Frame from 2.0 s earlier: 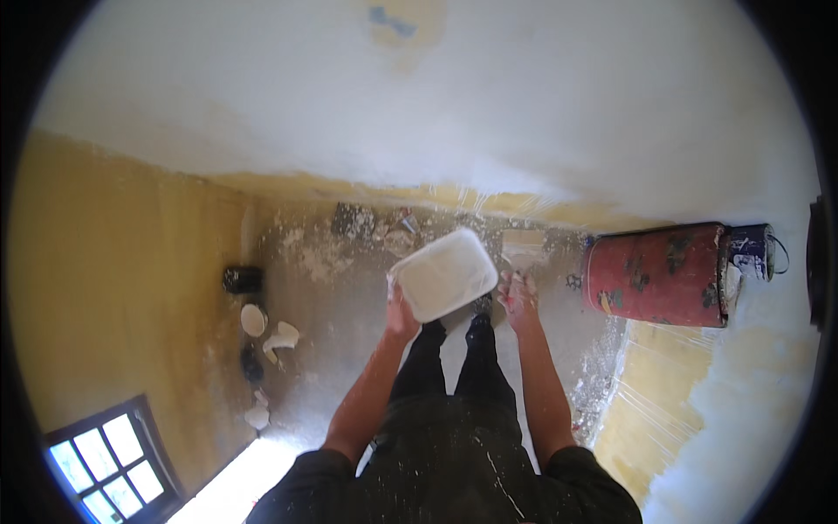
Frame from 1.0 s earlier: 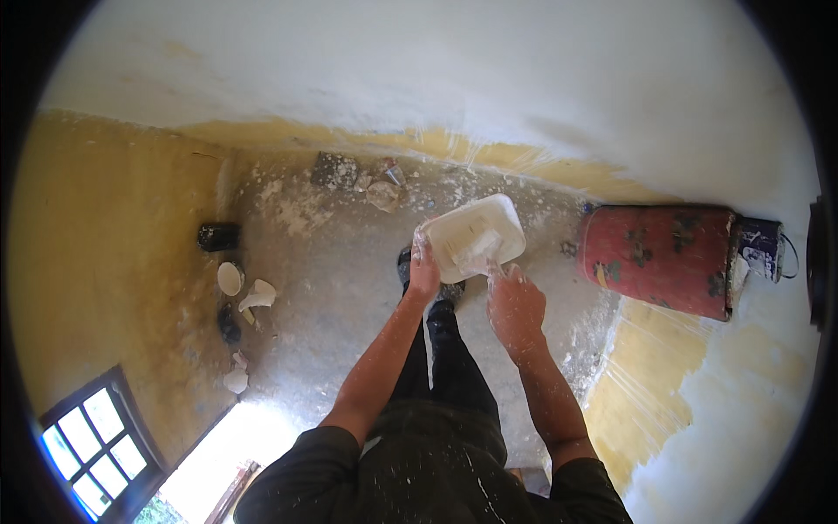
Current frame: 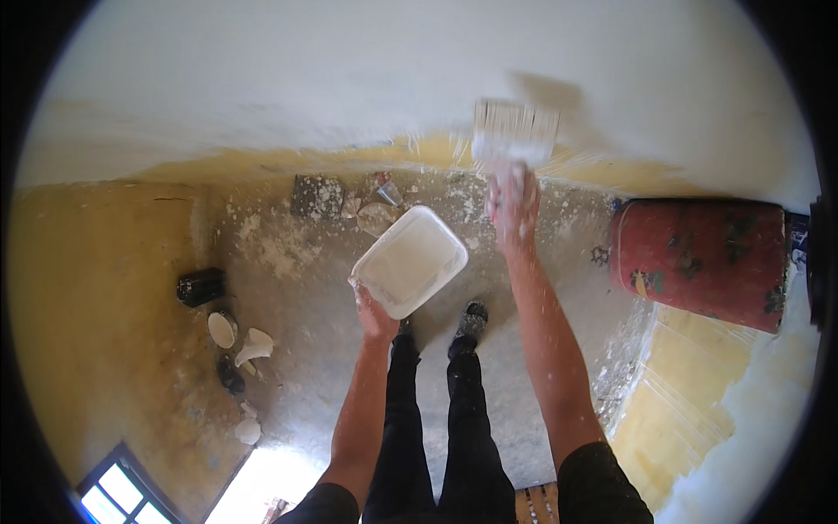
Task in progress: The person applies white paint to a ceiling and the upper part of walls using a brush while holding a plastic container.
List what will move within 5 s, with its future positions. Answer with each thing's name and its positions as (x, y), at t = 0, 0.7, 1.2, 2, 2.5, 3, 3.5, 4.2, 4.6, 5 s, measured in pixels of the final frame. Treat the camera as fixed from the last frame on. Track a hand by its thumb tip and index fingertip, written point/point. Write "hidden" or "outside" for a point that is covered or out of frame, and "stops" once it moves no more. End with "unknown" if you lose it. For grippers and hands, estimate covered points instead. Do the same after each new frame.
white rectangular plastic paint container: (410, 262) (403, 288) (413, 299) (412, 298) (429, 285) (457, 344) (601, 356) (743, 307) (769, 279) (774, 276)
wide paintbrush with red handle: (512, 147) (495, 107) (501, 120) (534, 96) (526, 146) (553, 422) (716, 478) hidden hidden (800, 292)
left hand: (353, 279)/(373, 261) (347, 302)/(370, 285) (356, 308)/(379, 291) (344, 311)/(369, 289) (344, 296)/(372, 267) (376, 343)/(407, 319) (541, 369)/(553, 332) (753, 269)/(739, 266) (779, 234)/(765, 242) (779, 276)/(770, 251)
right hand: (510, 166)/(500, 168) (499, 118)/(492, 123) (498, 140)/(493, 144) (548, 128)/(537, 148) (519, 172)/(511, 177) (544, 417)/(532, 412) (665, 472)/(695, 441) (766, 384)/(772, 367) (784, 344)/(786, 341) (779, 303)/(780, 300)

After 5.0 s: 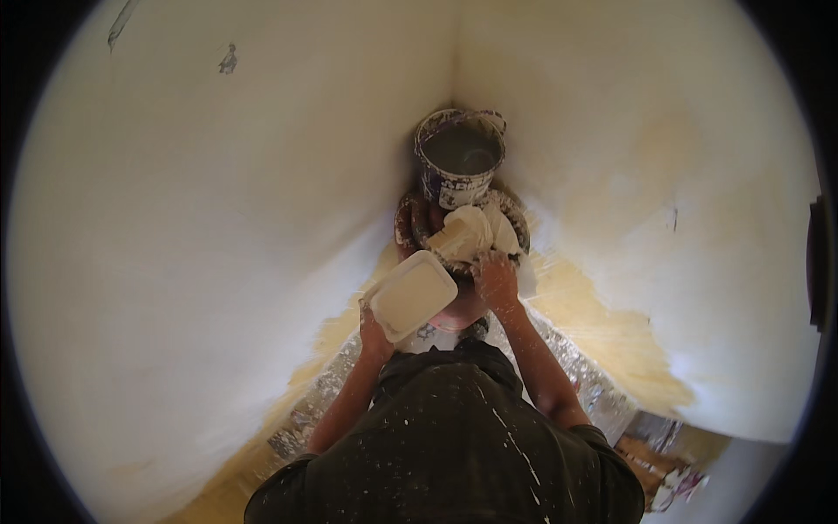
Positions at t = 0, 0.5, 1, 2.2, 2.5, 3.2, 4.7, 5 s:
white rectangular plastic paint container: (411, 296) (422, 265) (408, 242) (420, 239) stops
small round clear plastic cup: hidden hidden (463, 154) (417, 165) (413, 166) (406, 162) stops
left hand: (395, 310)/(386, 294) (384, 278)/(394, 266) (389, 253)/(378, 241) (387, 239)/(392, 232) (408, 252)/(393, 233) (408, 244)/(397, 229) stops
right hand: (472, 268)/(480, 253) (474, 155)/(471, 152) (479, 157)/(474, 145) (450, 182)/(444, 161) (447, 183)/(439, 162) (441, 186)/(432, 160) stops

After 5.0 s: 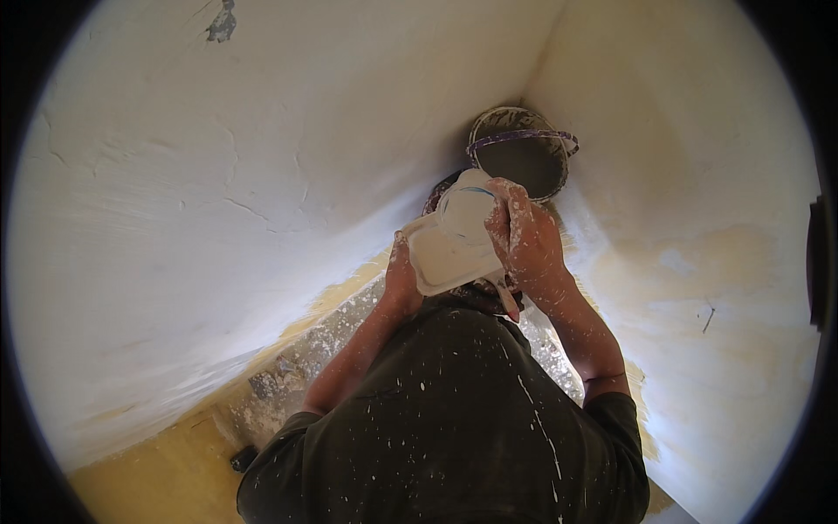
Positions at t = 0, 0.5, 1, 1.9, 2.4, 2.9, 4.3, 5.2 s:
wide paintbrush with red handle: (500, 283) (500, 283) (500, 283) (507, 265) (512, 257) (510, 254) (537, 269) (483, 243)
small round clear plastic cup: (469, 202) (504, 177) (517, 160) (529, 166) (529, 166) (529, 166) hidden hidden
left hand: (442, 253)/(430, 228) (431, 249)/(426, 231) (426, 250)/(415, 230) (395, 235)/(411, 231) (411, 245)/(415, 233) (378, 236)/(402, 230) (398, 234)/(414, 224) (403, 229)/(422, 225)
right hand: (495, 215)/(493, 185) (528, 182)/(527, 167) (527, 166)/(536, 157) (497, 295)/(511, 276) (501, 291)/(513, 278) (506, 289)/(517, 278) (553, 302)/(557, 285) (505, 252)/(484, 234)

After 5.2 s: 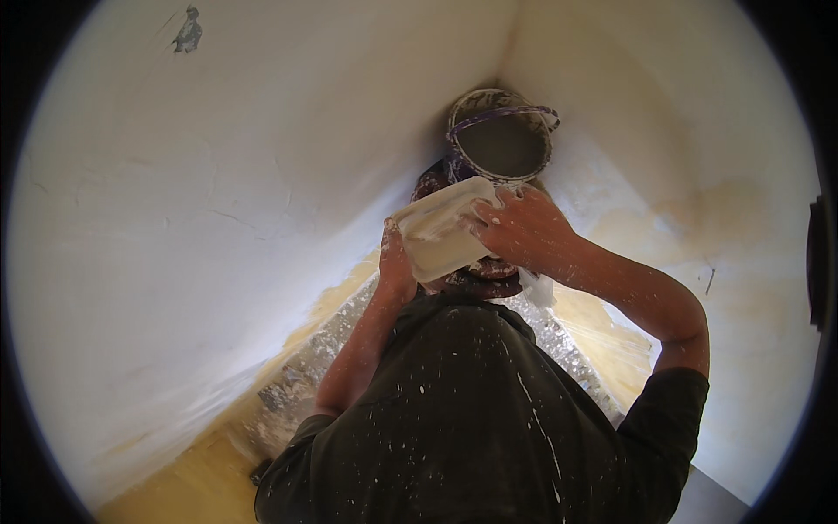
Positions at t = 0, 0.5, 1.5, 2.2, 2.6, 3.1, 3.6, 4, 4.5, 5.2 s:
wide paintbrush with red handle: (469, 220) (476, 211) (479, 221) (469, 202) (455, 207) (432, 233) (444, 219) (457, 216) (488, 213) (458, 225)
right hand: (496, 232)/(473, 216) (504, 237)/(501, 231) (504, 219)/(501, 211) (505, 213)/(506, 208) (488, 239)/(486, 231) (475, 250)/(468, 235) (466, 218)/(475, 206) (475, 219)/(485, 203) (509, 204)/(521, 193) (487, 225)/(481, 218)

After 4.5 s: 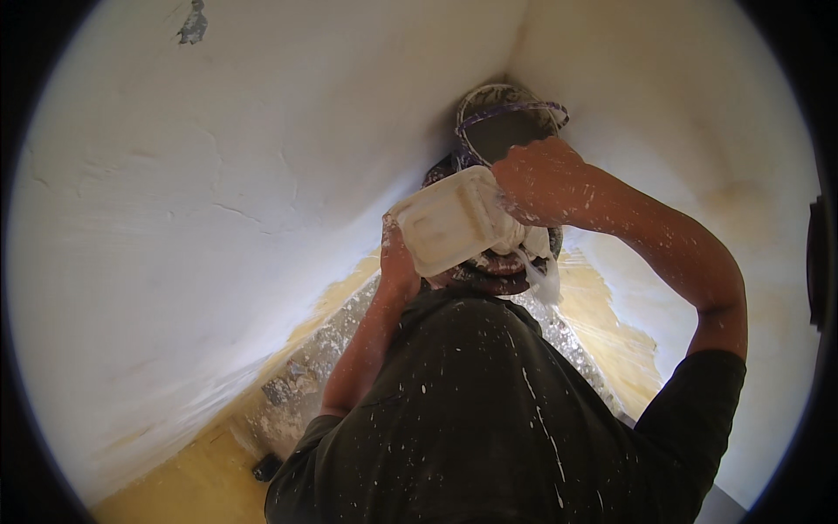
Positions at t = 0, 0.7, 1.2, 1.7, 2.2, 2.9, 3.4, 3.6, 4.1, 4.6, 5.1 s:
white rectangular plastic paint container: (448, 220) (447, 222) (445, 228) (446, 218) (431, 227) (436, 298) (417, 354) (389, 367) (284, 415) (263, 404) (268, 411)
wide paintbrush with red handle: (495, 210) (465, 220) (442, 229) (483, 195) (459, 219) (463, 297) (406, 364) (363, 384) (257, 430) (237, 396) (196, 338)
left hand: (390, 216)/(413, 208) (393, 214)/(410, 205) (406, 214)/(418, 203) (387, 219)/(406, 206) (381, 228)/(392, 216) (372, 293)/(392, 275) (352, 360)/(374, 334) (325, 375)/(347, 352) (250, 425)/(260, 402) (243, 426)/(251, 409) (252, 434)/(256, 417)
right hand: (517, 200)/(528, 190) (494, 221)/(488, 214) (473, 232)/(472, 222) (514, 203)/(508, 179) (514, 241)/(500, 213) (506, 309)/(490, 293) (447, 369)/(439, 360) (405, 391)/(392, 383) (284, 440)/(279, 436) (260, 413)/(261, 403) (218, 361)/(222, 353)

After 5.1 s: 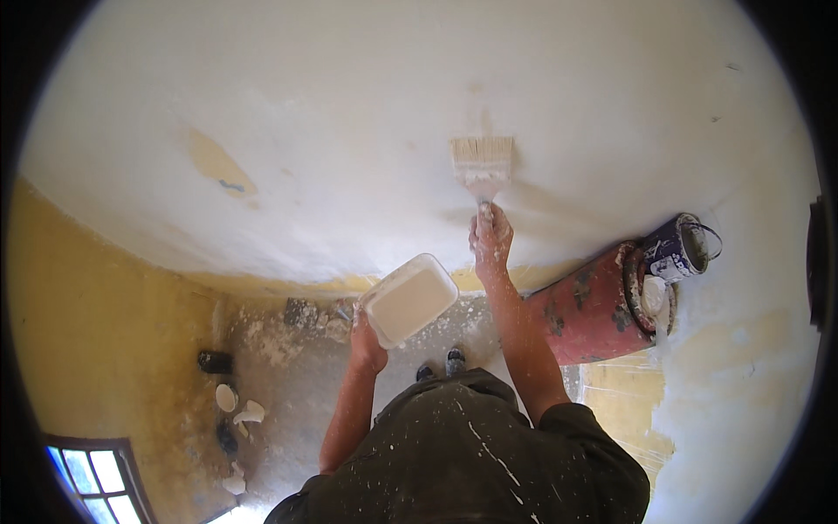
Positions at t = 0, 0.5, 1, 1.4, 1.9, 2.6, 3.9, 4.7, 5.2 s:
white rectangular plastic paint container: (409, 300) (406, 313) (399, 319) (385, 332) (392, 323) (391, 318) (374, 333) (345, 357) (342, 354)
wide paintbrush with red handle: (483, 176) (476, 167) (493, 53) (470, 198) (456, 258) (456, 73) (470, 178) (437, 202) (407, 194)
left hand: (365, 306)/(379, 296) (363, 318)/(377, 308) (356, 323)/(370, 313) (345, 336)/(359, 326) (350, 329)/(365, 317) (349, 326)/(365, 314) (333, 337)/(349, 328) (308, 360)/(323, 350) (301, 359)/(318, 350)
right hand: (485, 207)/(477, 209) (491, 164)/(491, 171) (516, 117)/(491, 111) (467, 228)/(463, 223) (454, 273)/(452, 277) (478, 120)/(464, 127) (478, 174)/(473, 174) (432, 231)/(426, 225) (405, 190)/(410, 196)

